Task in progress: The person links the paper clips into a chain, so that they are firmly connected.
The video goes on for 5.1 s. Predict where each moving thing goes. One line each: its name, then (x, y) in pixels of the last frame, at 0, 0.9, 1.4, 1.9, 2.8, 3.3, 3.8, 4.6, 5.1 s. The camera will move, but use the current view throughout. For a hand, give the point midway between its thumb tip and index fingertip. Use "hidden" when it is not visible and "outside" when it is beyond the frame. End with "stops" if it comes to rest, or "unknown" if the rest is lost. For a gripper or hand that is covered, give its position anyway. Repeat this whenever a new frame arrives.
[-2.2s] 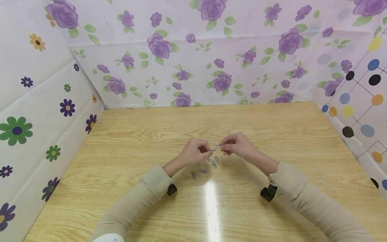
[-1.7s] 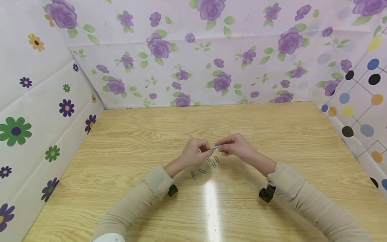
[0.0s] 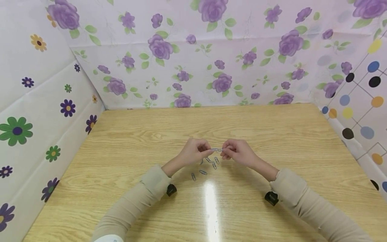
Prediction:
blue paper clip chain: (212, 151) (212, 151) (211, 152) (208, 151) (204, 143) (189, 148) (188, 148) (189, 149) (189, 152)
blue paper clip: (220, 150) (217, 149) (217, 149) (215, 148) (209, 142) hidden hidden hidden hidden
blue paper clip: (216, 161) (216, 161) (216, 161) (216, 161) (216, 161) (216, 161) (217, 159) (219, 145) (216, 143)
left hand: (209, 151) (210, 151) (205, 152) (205, 149) (203, 143) (198, 137) (199, 136) (201, 137) (203, 140)
right hand: (220, 150) (218, 150) (217, 149) (217, 148) (211, 144) (213, 157) (214, 159) (216, 145) (216, 143)

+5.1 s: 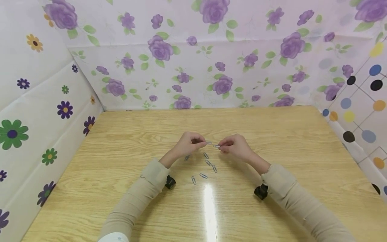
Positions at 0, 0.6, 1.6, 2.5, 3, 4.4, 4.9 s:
left hand: (204, 143) (206, 144) (206, 145) (202, 148) (201, 147) (198, 135) (196, 134)
right hand: (216, 146) (214, 145) (213, 146) (213, 148) (215, 145) (206, 150) (203, 154)

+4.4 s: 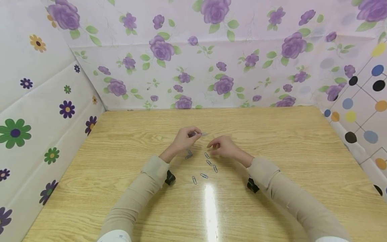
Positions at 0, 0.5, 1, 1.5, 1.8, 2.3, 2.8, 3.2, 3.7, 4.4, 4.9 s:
blue paper clip: (207, 155) (207, 155) (212, 147) (211, 142) (210, 139) stops
left hand: (199, 135) (197, 134) (200, 135) (203, 137) stops
right hand: (206, 150) (204, 154) (209, 147) (211, 142) (211, 141) (210, 141) (211, 140) (211, 139) (215, 151) (212, 167) (213, 168)

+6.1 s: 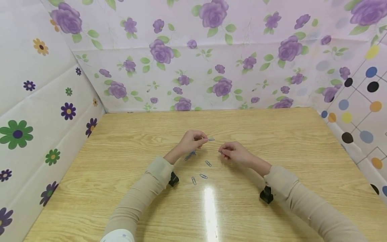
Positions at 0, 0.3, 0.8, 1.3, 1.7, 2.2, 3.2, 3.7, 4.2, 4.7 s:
blue paper clip: (221, 152) (220, 152) (220, 144) (217, 142) (214, 142) (214, 142) (213, 140) (210, 136) stops
right hand: (218, 151) (218, 151) (218, 143) (218, 142) (215, 142) (215, 142) (214, 141) (210, 158) (205, 161) (209, 163)

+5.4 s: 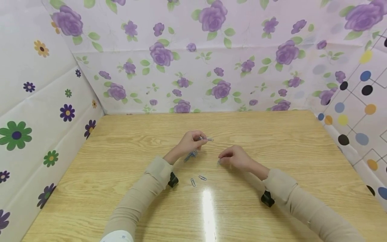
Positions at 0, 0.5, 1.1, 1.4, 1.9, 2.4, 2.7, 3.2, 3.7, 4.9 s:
blue paper clip: (220, 161) (221, 152) (217, 143) (215, 143) (216, 145) (216, 144) (217, 144) (214, 145) (200, 146) (193, 148)
left hand: (204, 141) (206, 142) (208, 143) (208, 144) (208, 145) (205, 145) (208, 143) (207, 146) (196, 148) (188, 150)
right hand: (216, 158) (220, 150) (217, 145) (215, 146) (216, 147) (217, 146) (218, 145) (214, 148) (208, 175) (200, 177)

